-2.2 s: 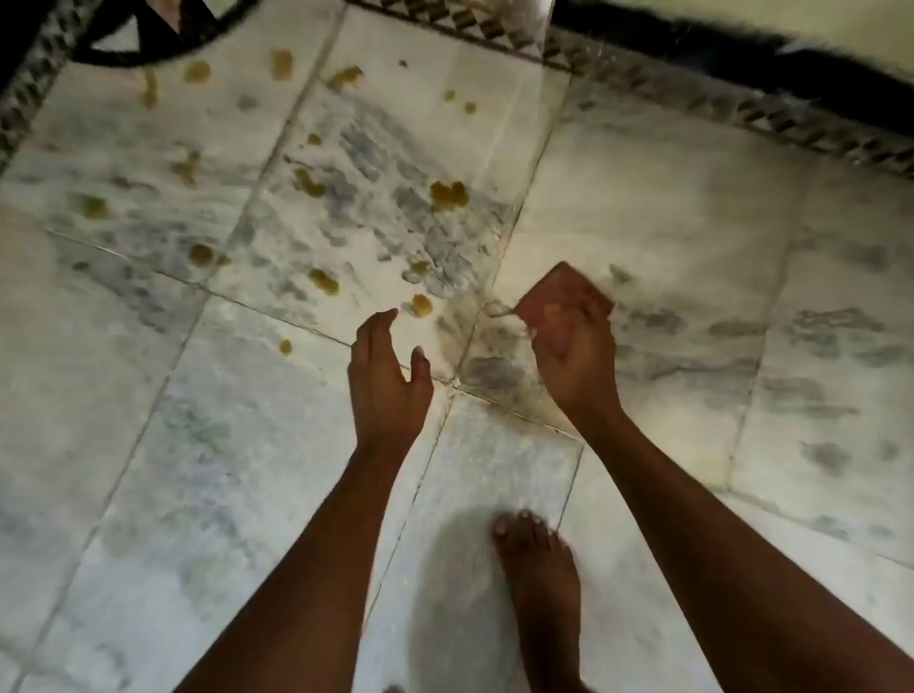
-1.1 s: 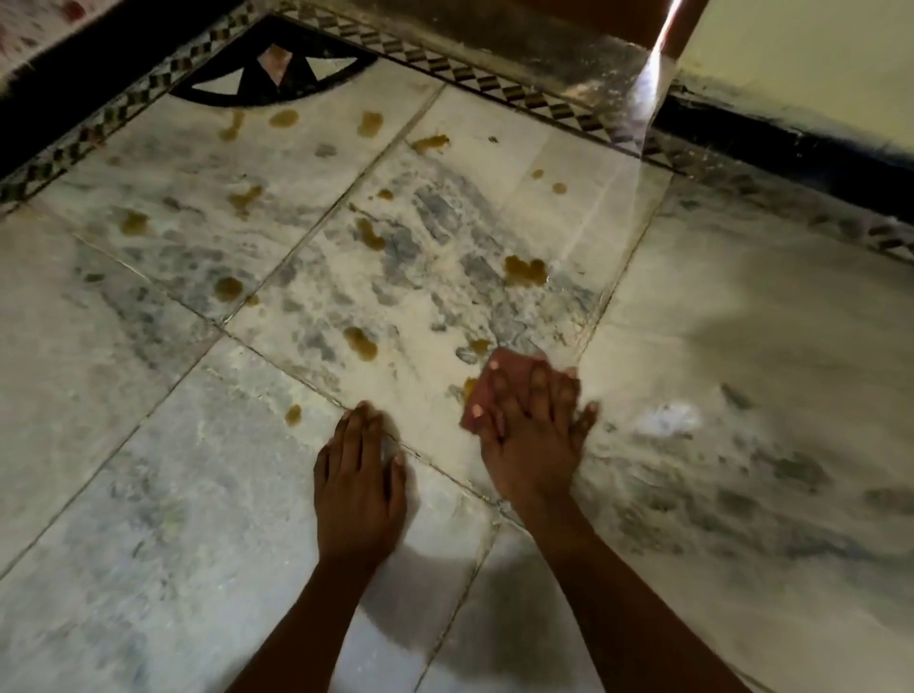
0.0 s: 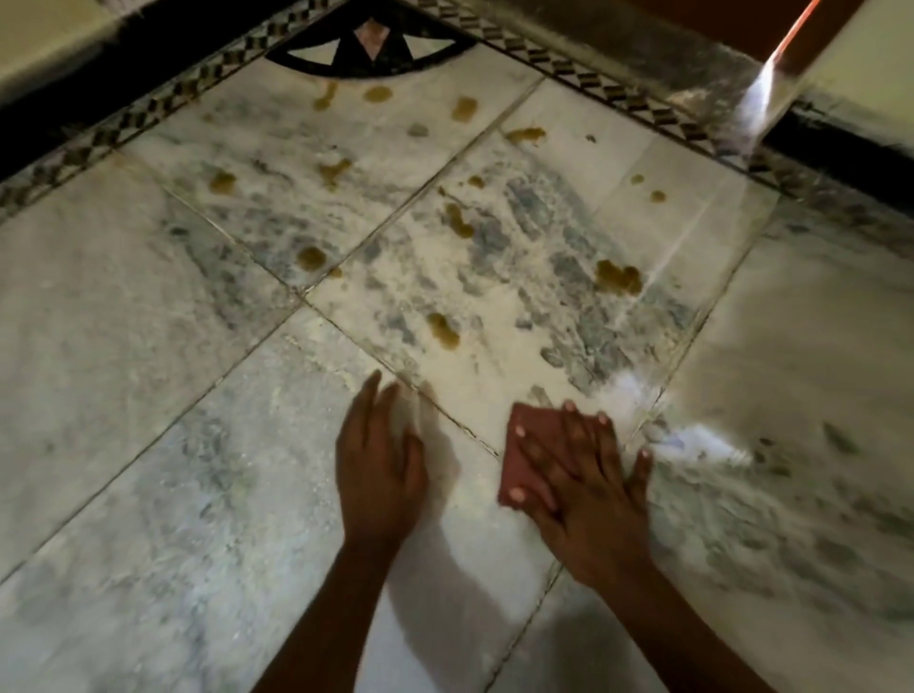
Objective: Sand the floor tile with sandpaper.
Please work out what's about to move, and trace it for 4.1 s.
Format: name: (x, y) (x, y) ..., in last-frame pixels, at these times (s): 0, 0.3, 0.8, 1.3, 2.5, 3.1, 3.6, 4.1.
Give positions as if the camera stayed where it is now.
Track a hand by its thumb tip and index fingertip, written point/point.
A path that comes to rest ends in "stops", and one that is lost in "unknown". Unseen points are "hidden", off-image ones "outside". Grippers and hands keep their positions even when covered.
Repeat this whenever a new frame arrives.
reddish-brown folded sandpaper: (544, 451) (549, 369) (464, 350) (414, 340) (465, 396) (414, 365) (360, 342) (340, 289)
left hand: (409, 424)/(391, 379) (296, 417)/(269, 390) (296, 414)/(259, 385) (291, 413)/(261, 384) (292, 413)/(261, 384) (225, 347)/(191, 318) (221, 340)/(200, 311) (223, 345)/(202, 314)
right hand: (521, 488)/(531, 430) (511, 387)/(540, 347) (432, 377)/(452, 332) (385, 368)/(402, 320) (440, 429)/(466, 367) (404, 405)/(393, 342) (335, 378)/(361, 318) (313, 312)/(342, 265)

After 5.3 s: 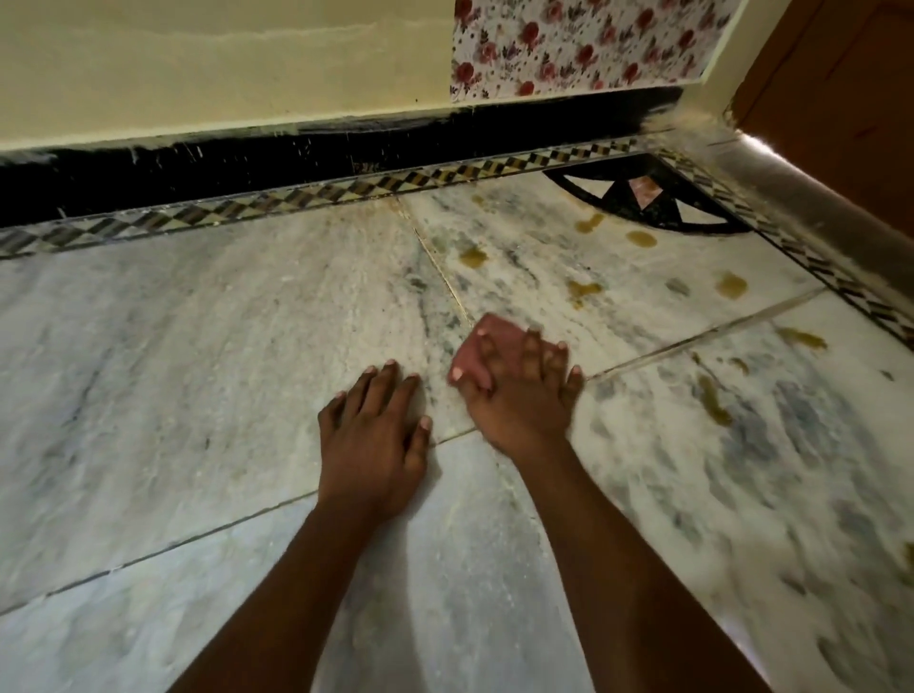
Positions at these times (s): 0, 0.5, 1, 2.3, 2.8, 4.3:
reddish-brown folded sandpaper: (497, 353) (485, 332) (486, 288) (465, 257) (446, 237) (439, 186)
left hand: (419, 425)/(412, 385) (397, 341)/(385, 311) (395, 340)/(383, 308) (393, 345)/(383, 313) (369, 237)/(353, 213) (367, 239)/(352, 216)
right hand: (460, 375)/(486, 332) (451, 352)/(476, 309) (448, 312)/(476, 271) (432, 274)/(458, 242) (416, 252)/(443, 221) (442, 154)/(435, 181)

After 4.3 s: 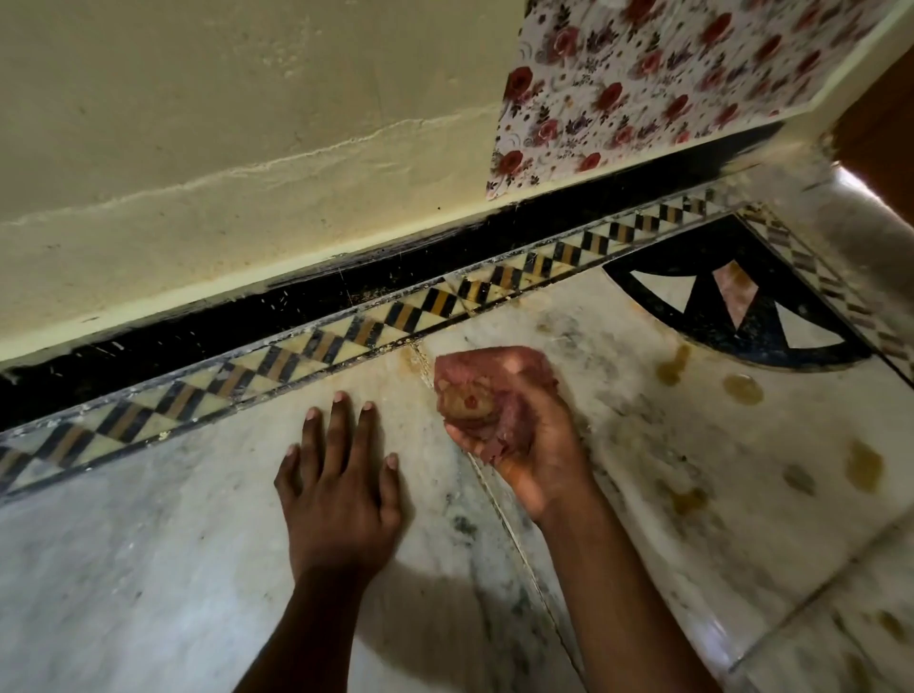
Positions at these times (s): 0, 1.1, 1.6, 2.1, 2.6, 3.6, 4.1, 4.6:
reddish-brown folded sandpaper: (493, 397) (555, 376) (523, 357) (554, 379) (614, 417) (688, 514) (727, 518) (717, 527)
left hand: (387, 458)/(360, 404) (391, 457)/(363, 403) (390, 456)/(363, 402) (389, 457)/(362, 403) (391, 459)/(364, 404) (449, 523)/(423, 459) (578, 593)/(556, 513) (571, 580)/(554, 509)
right hand: (501, 364)/(481, 366) (527, 360)/(560, 323) (487, 341)/(533, 305) (518, 362)/(569, 326) (582, 394)/(614, 366) (656, 476)/(698, 452) (695, 473)/(755, 454) (678, 490)/(704, 449)

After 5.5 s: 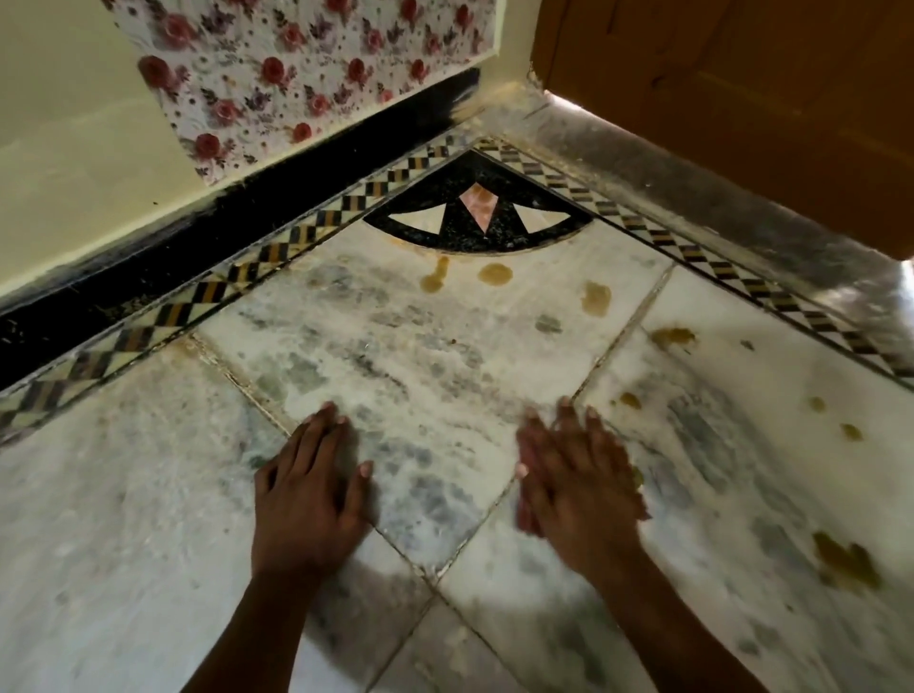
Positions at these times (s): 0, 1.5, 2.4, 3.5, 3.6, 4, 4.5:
reddish-brown folded sandpaper: (574, 479) (694, 567) (821, 659) outside (901, 583) outside outside
left hand: (364, 466)/(346, 421) (505, 521)/(470, 465) (610, 531)/(601, 461) (621, 539)/(602, 469) stops
right hand: (531, 465)/(535, 418) (647, 540)/(663, 487) (754, 611)/(783, 558) outside (843, 530)/(879, 500) outside (912, 529)/outside

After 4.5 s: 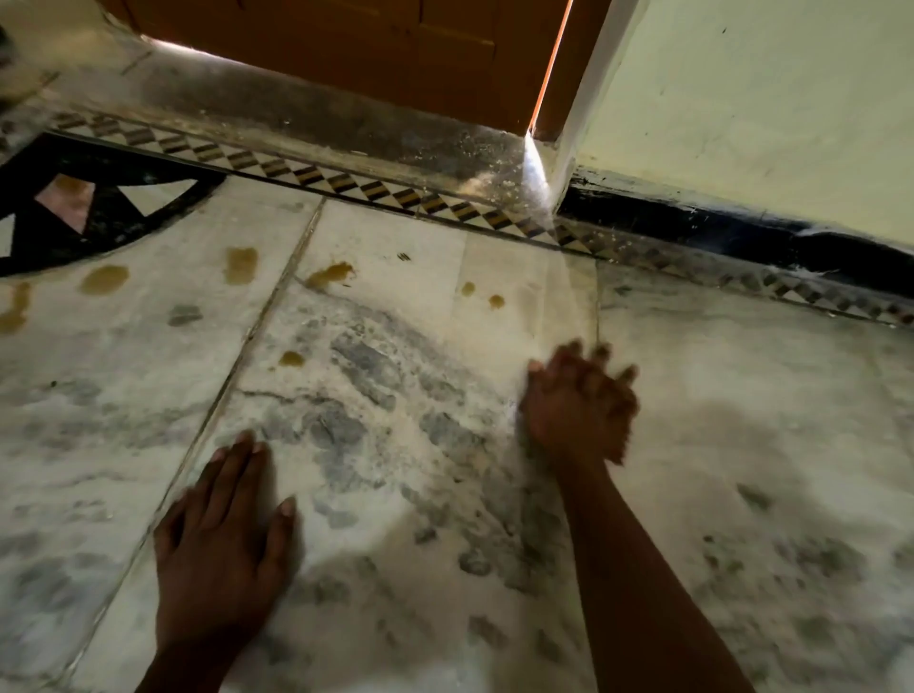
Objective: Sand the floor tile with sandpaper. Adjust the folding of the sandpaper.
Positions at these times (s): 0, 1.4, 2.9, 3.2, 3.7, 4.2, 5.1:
reddish-brown folded sandpaper: (584, 406) (447, 462) (440, 525) (386, 587) (447, 619) (435, 609) (401, 563)
left hand: (286, 508)/(261, 447) (280, 509)/(252, 448) (363, 495)/(374, 509) (386, 439)/(427, 455) (317, 453)/(317, 435) (282, 606)/(407, 565) (356, 561)/(344, 540)
right hand: (538, 365)/(578, 346) (396, 465)/(401, 411) (451, 444)/(401, 445) (433, 545)/(411, 467) (400, 624)/(427, 572) (431, 594)/(443, 556) (454, 534)/(446, 511)

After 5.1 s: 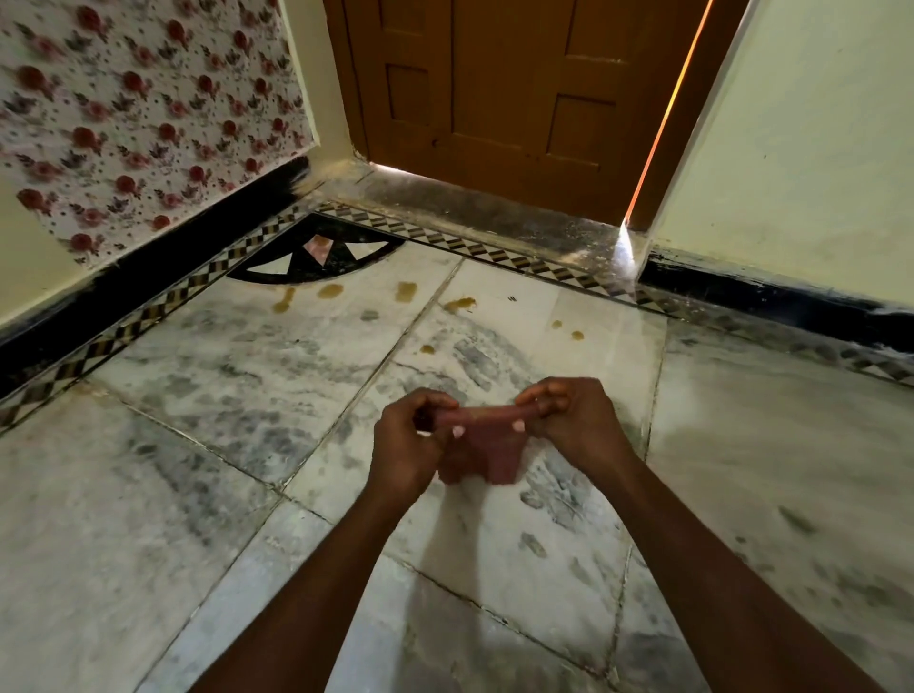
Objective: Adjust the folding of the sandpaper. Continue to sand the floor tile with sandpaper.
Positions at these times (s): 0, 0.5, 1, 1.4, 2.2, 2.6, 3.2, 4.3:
reddish-brown folded sandpaper: (484, 440) (476, 421) (471, 412) (432, 366) (411, 322) (416, 316) (332, 321) (305, 305)
left hand: (458, 436)/(456, 412) (446, 458)/(443, 433) (357, 394)/(350, 379) (328, 373)/(302, 355) (326, 375)/(306, 361) (327, 375)/(306, 360) (315, 373)/(304, 360) (228, 332)/(213, 322)
right hand: (518, 438)/(516, 409) (514, 442)/(515, 427) (452, 427)/(469, 398) (409, 386)/(407, 354) (384, 333)/(401, 303) (388, 321)/(407, 294) (313, 336)/(317, 319) (291, 325)/(291, 298)

